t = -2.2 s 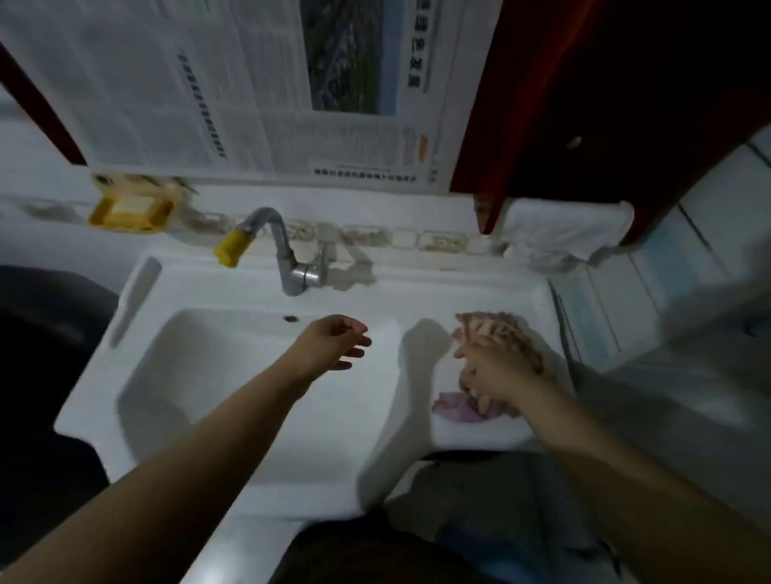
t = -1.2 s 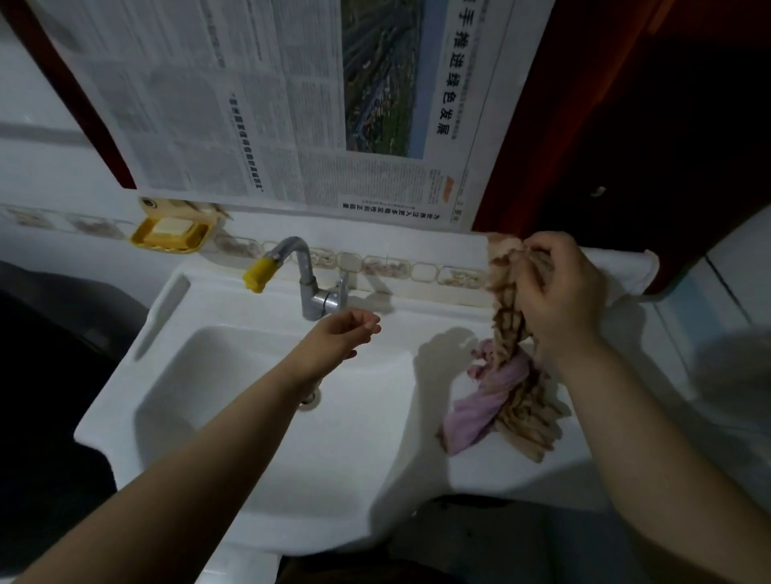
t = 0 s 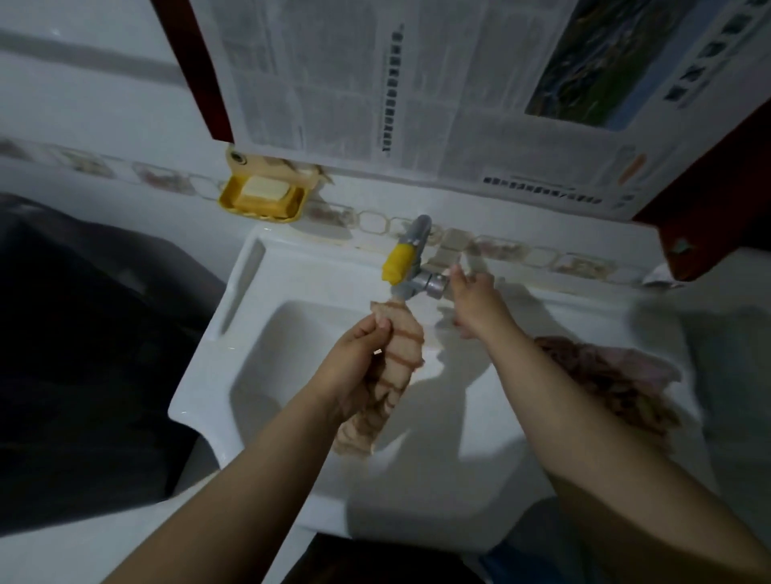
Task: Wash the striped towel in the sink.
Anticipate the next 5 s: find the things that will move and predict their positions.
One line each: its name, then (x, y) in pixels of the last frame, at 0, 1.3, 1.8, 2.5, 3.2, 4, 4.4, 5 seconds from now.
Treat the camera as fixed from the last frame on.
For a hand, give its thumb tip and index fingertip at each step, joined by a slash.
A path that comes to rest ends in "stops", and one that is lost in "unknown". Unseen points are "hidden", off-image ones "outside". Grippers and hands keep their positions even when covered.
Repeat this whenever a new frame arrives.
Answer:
beige striped towel: (388, 373) (401, 331) (385, 364) (390, 353) (381, 353) (394, 353) (385, 375) (380, 349)
left hand: (384, 323)/(406, 324) (388, 303)/(405, 295) (375, 295)/(393, 310) (379, 303)/(389, 315) (367, 272)/(382, 306) (380, 285)/(399, 314) (366, 297)/(383, 305) (362, 285)/(385, 312)
right hand: (449, 261)/(457, 283) (458, 270)/(446, 285) (381, 296)/(379, 325) (379, 279)/(382, 303) (376, 278)/(374, 291) (382, 279)/(386, 304) (365, 283)/(364, 310) (377, 288)/(379, 308)

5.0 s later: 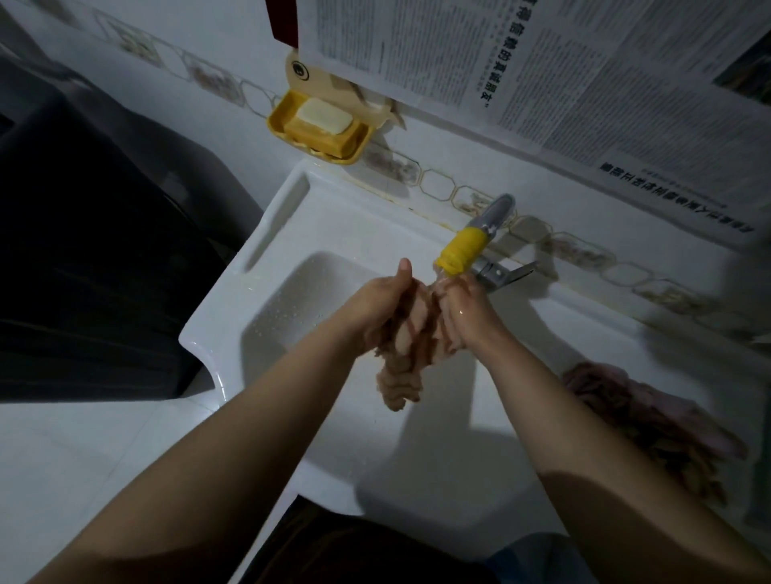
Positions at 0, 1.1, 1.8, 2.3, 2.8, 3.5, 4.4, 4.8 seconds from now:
beige striped towel: (412, 337) (421, 354) (414, 368) (414, 329) (433, 353) (426, 318) (427, 356) (414, 368)
left hand: (410, 259)/(428, 297) (413, 280)/(430, 294) (416, 290)/(433, 316) (406, 278)/(408, 294) (430, 265)/(442, 292) (419, 249)/(425, 298) (418, 271)/(438, 314) (414, 285)/(426, 318)
right hand: (426, 268)/(422, 289) (433, 266)/(427, 301) (417, 277)/(412, 307) (432, 284)/(426, 297) (434, 258)/(429, 288) (430, 279)/(433, 284) (427, 258)/(426, 297) (425, 272)/(414, 296)

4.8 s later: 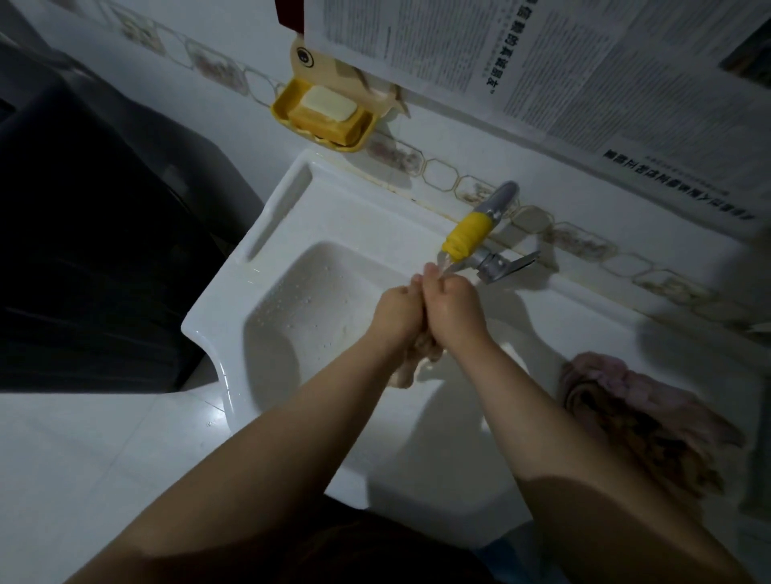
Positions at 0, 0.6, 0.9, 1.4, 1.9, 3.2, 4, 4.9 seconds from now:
beige striped towel: (417, 355) (407, 338) (409, 328) (413, 333) (418, 326) (433, 307) (410, 355) (412, 330)
left hand: (417, 273)/(429, 306) (411, 259)/(425, 294) (415, 255)/(412, 280) (419, 234)/(422, 265) (412, 237)/(415, 275) (412, 265)/(406, 301) (429, 259)/(440, 292) (416, 251)/(426, 284)
right hand: (428, 260)/(417, 285) (415, 258)/(410, 292) (424, 287)/(418, 301) (426, 256)/(411, 297) (428, 252)/(427, 289) (453, 241)/(438, 255) (432, 257)/(426, 286) (424, 262)/(421, 300)

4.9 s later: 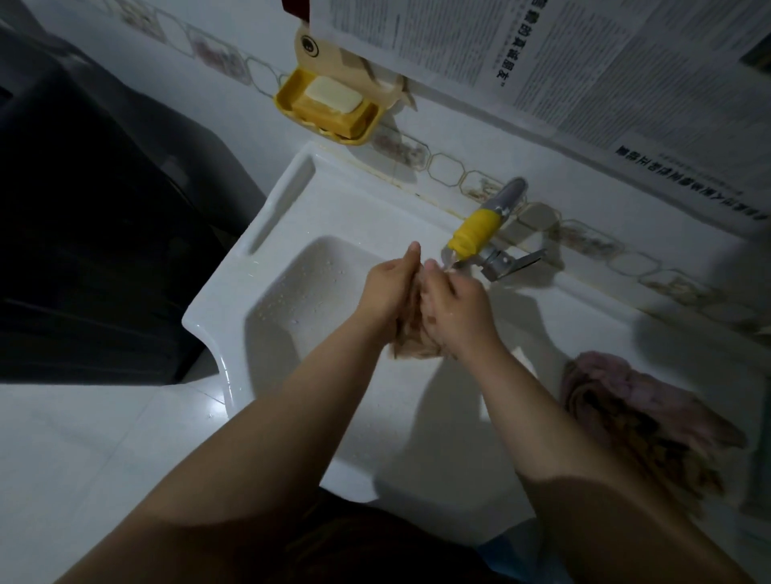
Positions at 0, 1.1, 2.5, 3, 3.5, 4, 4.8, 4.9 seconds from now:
beige striped towel: (416, 328) (430, 322) (437, 313) (446, 299) (435, 338) (425, 303) (419, 324) (433, 333)
left hand: (420, 248)/(430, 281) (439, 251)/(452, 294) (438, 248)/(452, 279) (435, 227)/(421, 269) (433, 254)/(447, 267) (432, 229)/(423, 285) (419, 254)/(427, 287) (429, 252)/(446, 284)
right hand: (429, 259)/(425, 298) (451, 251)/(436, 271) (447, 254)/(437, 280) (460, 245)/(453, 259) (436, 242)/(433, 273) (455, 254)/(443, 276) (418, 255)/(416, 299) (434, 246)/(428, 288)

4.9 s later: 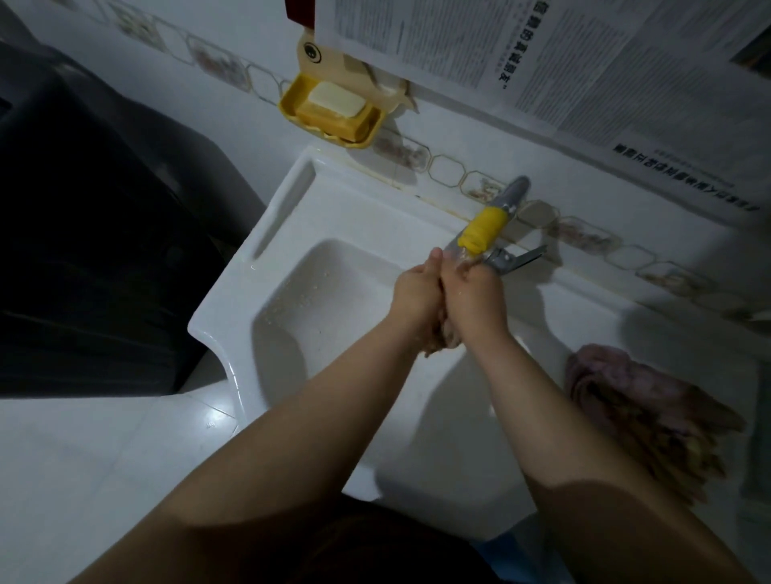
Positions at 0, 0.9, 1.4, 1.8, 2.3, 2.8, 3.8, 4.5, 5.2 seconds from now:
beige striped towel: (442, 330) (402, 323) (452, 304) (435, 335) (412, 333) (415, 297) (412, 334) (399, 308) (434, 336)
left hand: (435, 251)/(452, 281) (412, 257)/(419, 260) (430, 279)/(443, 302) (432, 258)/(449, 283) (421, 254)/(432, 272) (382, 251)/(380, 278) (438, 297)/(435, 312) (405, 265)/(413, 264) (429, 273)/(441, 296)
right hand: (440, 245)/(435, 287) (428, 297)/(431, 315) (476, 223)/(469, 238) (433, 245)/(431, 281) (426, 254)/(419, 280) (453, 260)/(422, 273) (448, 287)/(415, 295) (419, 293)/(403, 299) (439, 248)/(435, 271)

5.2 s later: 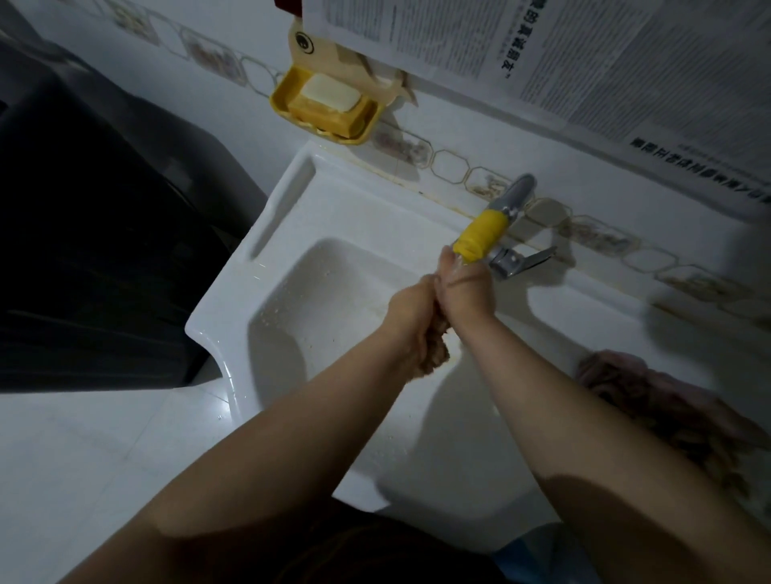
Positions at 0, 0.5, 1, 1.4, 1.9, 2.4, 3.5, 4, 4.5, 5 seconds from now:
beige striped towel: (434, 342) (399, 317) (395, 302) (415, 296) (406, 354) (428, 333) (405, 310) (434, 335) (416, 324) (412, 301)
left hand: (429, 276)/(441, 300) (415, 275)/(415, 288) (400, 293)/(422, 260) (409, 276)/(423, 278) (415, 264)/(429, 278) (433, 270)/(454, 293) (406, 265)/(426, 284) (422, 261)/(447, 291) (426, 267)/(435, 309) (412, 279)/(380, 328)
right hand: (440, 250)/(436, 274) (446, 273)/(442, 274) (420, 307)/(430, 302) (451, 266)/(453, 277) (407, 255)/(412, 291) (431, 243)/(437, 275) (428, 271)/(403, 282) (428, 244)/(430, 280) (455, 269)/(452, 273) (405, 292)/(419, 306)

